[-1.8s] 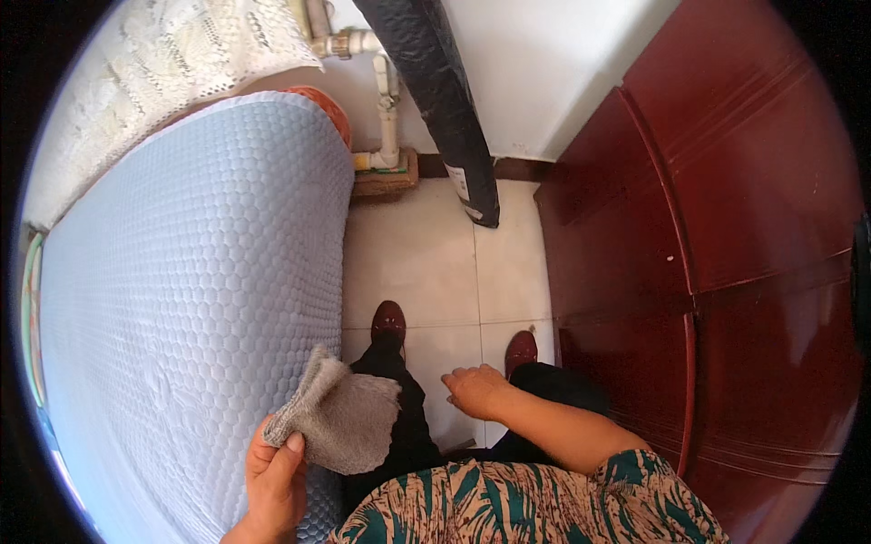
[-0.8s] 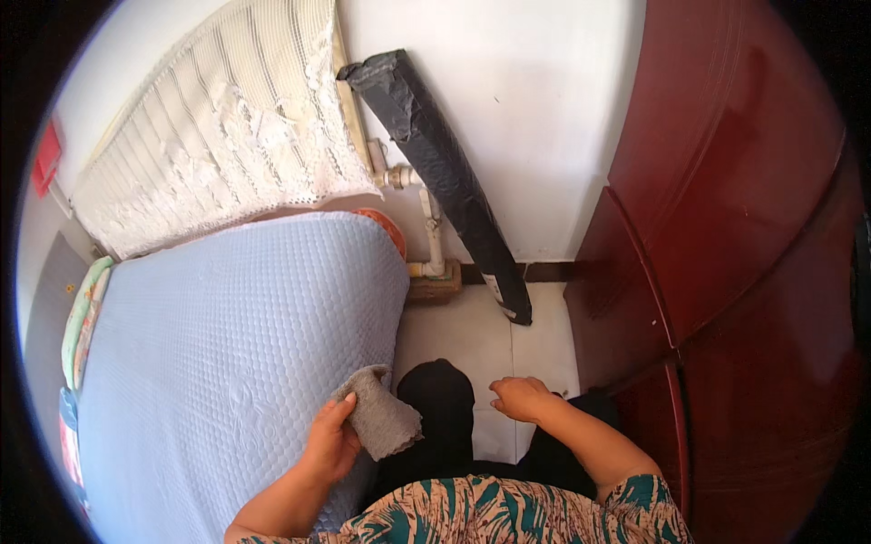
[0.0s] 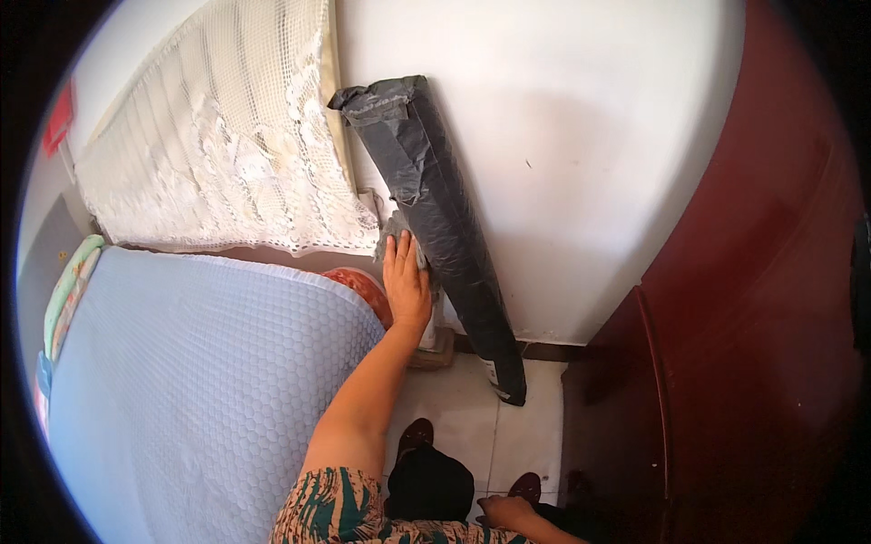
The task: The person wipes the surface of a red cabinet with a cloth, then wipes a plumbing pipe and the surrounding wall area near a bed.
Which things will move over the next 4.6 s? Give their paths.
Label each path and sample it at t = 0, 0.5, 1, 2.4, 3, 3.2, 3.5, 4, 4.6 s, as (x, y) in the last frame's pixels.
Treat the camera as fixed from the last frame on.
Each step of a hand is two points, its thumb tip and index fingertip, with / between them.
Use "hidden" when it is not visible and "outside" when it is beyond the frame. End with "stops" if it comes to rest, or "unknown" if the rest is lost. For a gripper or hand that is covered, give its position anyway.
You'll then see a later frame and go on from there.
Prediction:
gray cleaning cloth: (396, 234) (391, 279) (419, 295) (427, 317) (393, 341) (406, 340) (411, 335) (422, 317) (417, 329)
left hand: (416, 269)/(412, 239) (402, 301)/(393, 277) (428, 324)/(426, 293) (430, 320)/(418, 316) (399, 344)/(383, 333) (416, 350)/(402, 336) (409, 334)/(407, 333) (411, 314)/(414, 312) (407, 325)/(410, 322)

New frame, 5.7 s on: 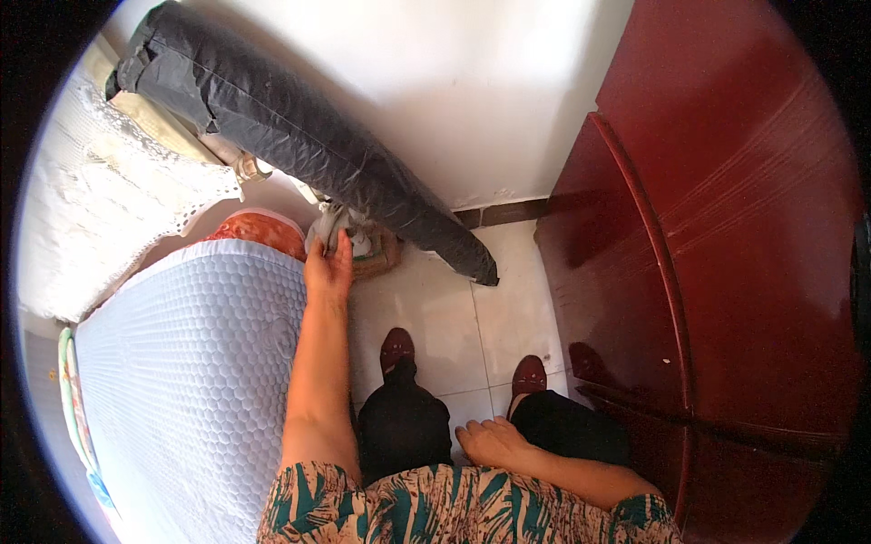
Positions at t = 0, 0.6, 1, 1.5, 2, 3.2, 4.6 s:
gray cleaning cloth: (336, 228) (519, 263) (616, 292) (615, 263) (583, 141) (548, 202) (657, 372)
left hand: (317, 237)/(326, 229) (522, 280)/(523, 269) (621, 334)/(619, 296) (625, 309)/(621, 263) (601, 175)/(586, 145) (561, 218)/(552, 202) (657, 429)/(666, 376)
right hand: (469, 446)/(466, 436) (461, 440)/(457, 426) (446, 435)/(439, 417) (442, 436)/(438, 416) (450, 442)/(453, 437) (470, 434)/(470, 419) (432, 458)/(426, 439)

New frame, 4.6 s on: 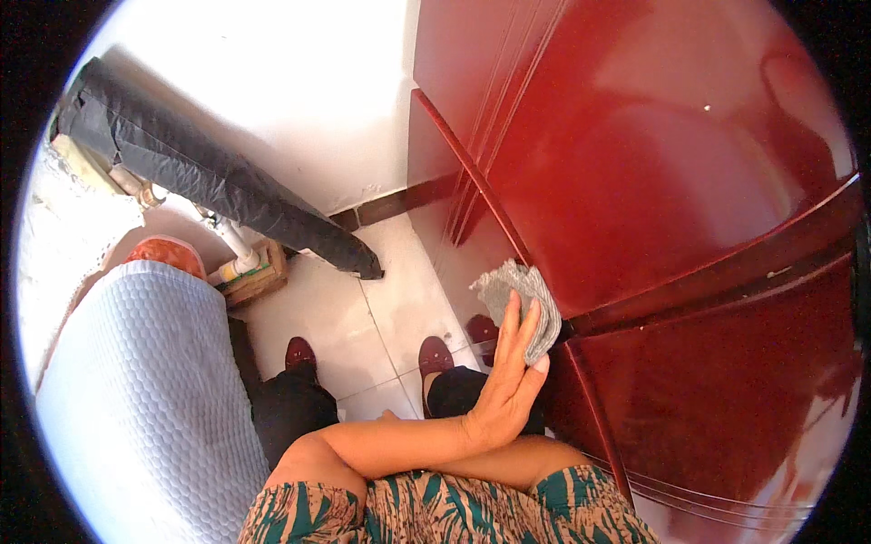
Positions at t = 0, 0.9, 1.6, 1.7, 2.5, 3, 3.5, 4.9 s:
gray cleaning cloth: (521, 302) (505, 284) (460, 212) (491, 276) (424, 203) (479, 288) (439, 272) (472, 343)
left hand: (543, 360)/(533, 304) (511, 329)/(506, 276) (466, 253)/(456, 211) (495, 318)/(492, 272) (433, 222)/(425, 209) (485, 315)/(470, 275) (445, 281)/(440, 271) (469, 341)/(469, 344)
right hand: (350, 450)/(342, 434) (363, 454)/(353, 439) (372, 438)/(369, 427) (374, 447)/(362, 429) (375, 436)/(374, 423) (376, 450)/(366, 438) (400, 405)/(396, 391) (394, 407)/(389, 372)

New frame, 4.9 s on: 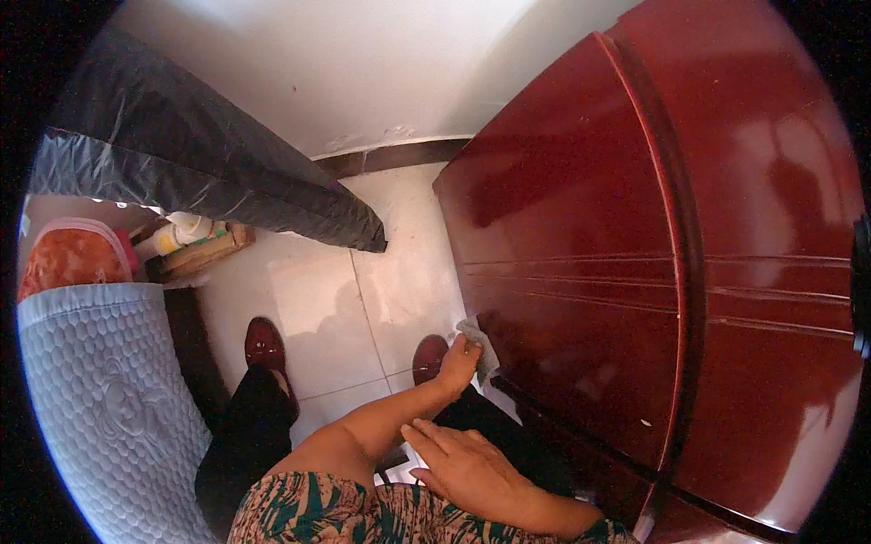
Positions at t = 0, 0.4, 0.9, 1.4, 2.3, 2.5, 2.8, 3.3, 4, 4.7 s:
gray cleaning cloth: (478, 343) (447, 268) (448, 237) (474, 340) (654, 215) (687, 439) (778, 348) outside hidden (776, 437)
left hand: (476, 342)/(472, 341) (445, 270)/(441, 265) (447, 234)/(452, 236) (471, 327)/(481, 332) (636, 318)/(642, 242) (624, 479)/(682, 468) (712, 444)/(770, 361) (751, 78)/outside (835, 251)/(797, 81) (690, 507)/(758, 481)
right hand: (418, 473)/(411, 428) (415, 478)/(408, 436) (418, 474)/(412, 430) (414, 475)/(407, 433) (385, 463)/(376, 430) (378, 450)/(367, 420) (373, 447)/(368, 419) (352, 436)/(349, 420) (361, 451)/(358, 433) (360, 454)/(359, 435)

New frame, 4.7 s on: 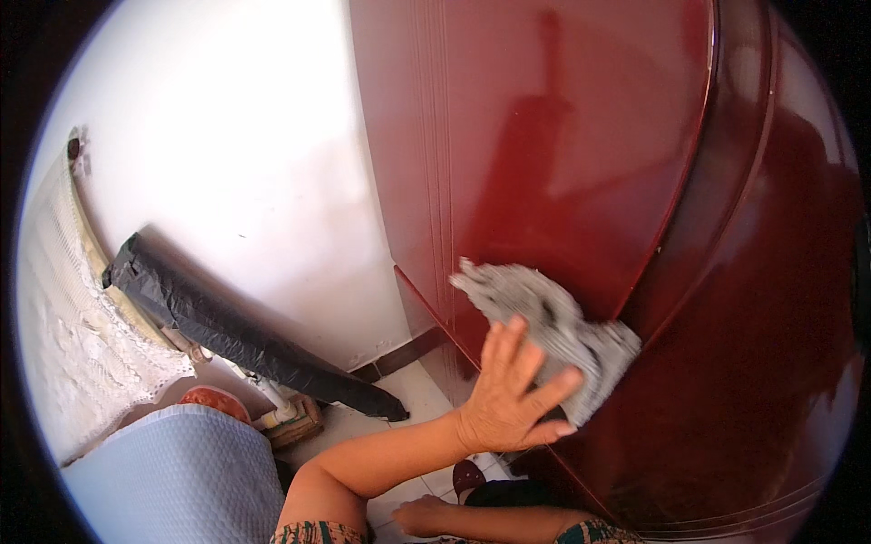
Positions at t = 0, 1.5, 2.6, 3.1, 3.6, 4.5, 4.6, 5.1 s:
gray cleaning cloth: (551, 333) (369, 142) (357, 67) (370, 48) (404, 29) (554, 392) (516, 433) (354, 494)
left hand: (568, 427)/(580, 364) (400, 167)/(374, 158) (396, 81)/(364, 77) (425, 69)/(374, 45) (476, 71)/(419, 19) (533, 434)/(546, 412) (491, 472)/(496, 455) (347, 488)/(350, 486)
right hand: (406, 532)/(405, 522) (403, 532)/(403, 523) (403, 532)/(403, 524) (401, 537)/(404, 526) (401, 535)/(402, 526) (404, 517)/(389, 501) (409, 523)/(401, 506) (418, 530)/(420, 520)

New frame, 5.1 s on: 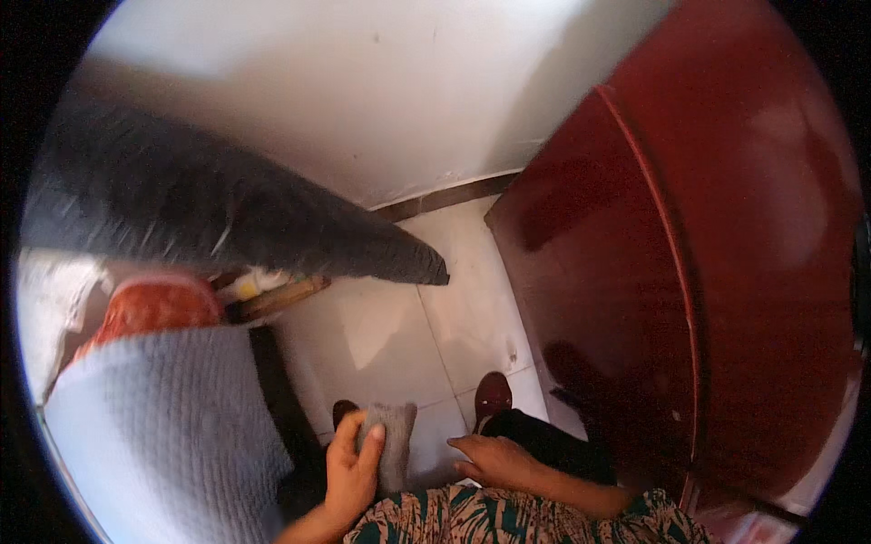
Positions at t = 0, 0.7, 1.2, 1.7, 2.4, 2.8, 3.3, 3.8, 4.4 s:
gray cleaning cloth: (389, 438) (425, 508) outside outside outside outside outside outside outside
left hand: (380, 430)/(380, 419) (426, 495)/(422, 489) outside outside outside outside outside outside outside
right hand: (455, 467)/(451, 443) (475, 529)/(464, 514) outside outside outside outside outside outside outside

